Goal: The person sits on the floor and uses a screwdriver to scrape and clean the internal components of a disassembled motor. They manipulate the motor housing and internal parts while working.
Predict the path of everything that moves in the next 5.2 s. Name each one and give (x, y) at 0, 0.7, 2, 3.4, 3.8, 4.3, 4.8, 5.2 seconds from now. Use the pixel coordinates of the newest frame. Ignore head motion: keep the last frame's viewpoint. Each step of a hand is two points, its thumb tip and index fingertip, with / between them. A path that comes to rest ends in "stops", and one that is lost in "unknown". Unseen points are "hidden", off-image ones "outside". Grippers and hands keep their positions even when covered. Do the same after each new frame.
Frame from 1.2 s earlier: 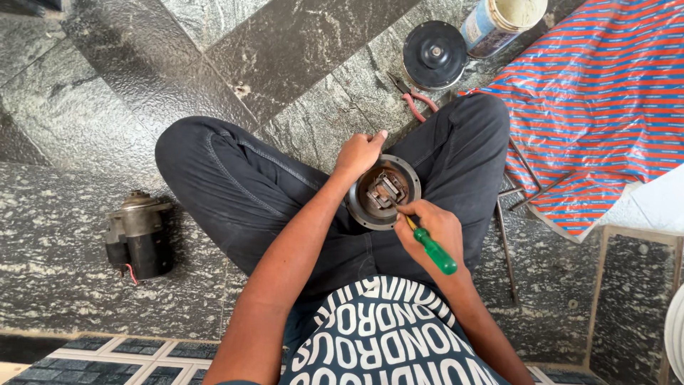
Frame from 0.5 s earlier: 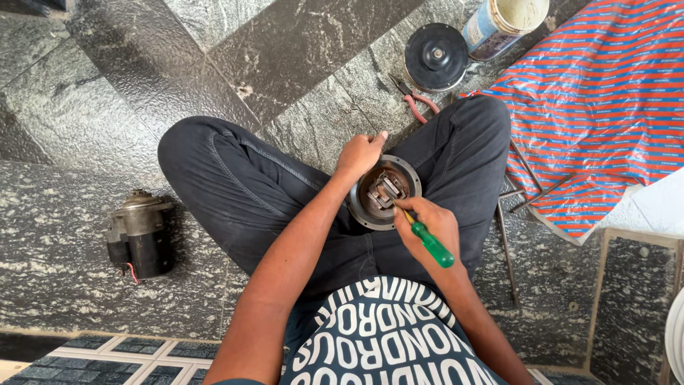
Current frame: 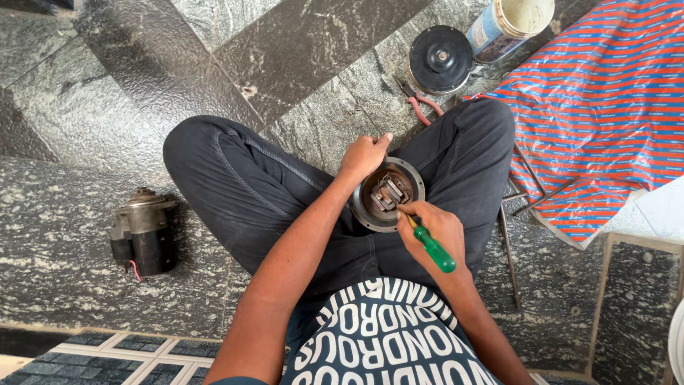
green-handled screwdriver: (425, 240) (421, 235) (420, 239) (429, 249) (440, 253) (431, 239) (430, 233) (426, 233)
right hand: (399, 214)/(402, 205) (398, 212)/(402, 206) (395, 213)/(399, 207) (403, 222)/(406, 215) (409, 223)/(411, 214) (403, 214)/(407, 207) (399, 210)/(403, 203) (399, 210)/(403, 203)

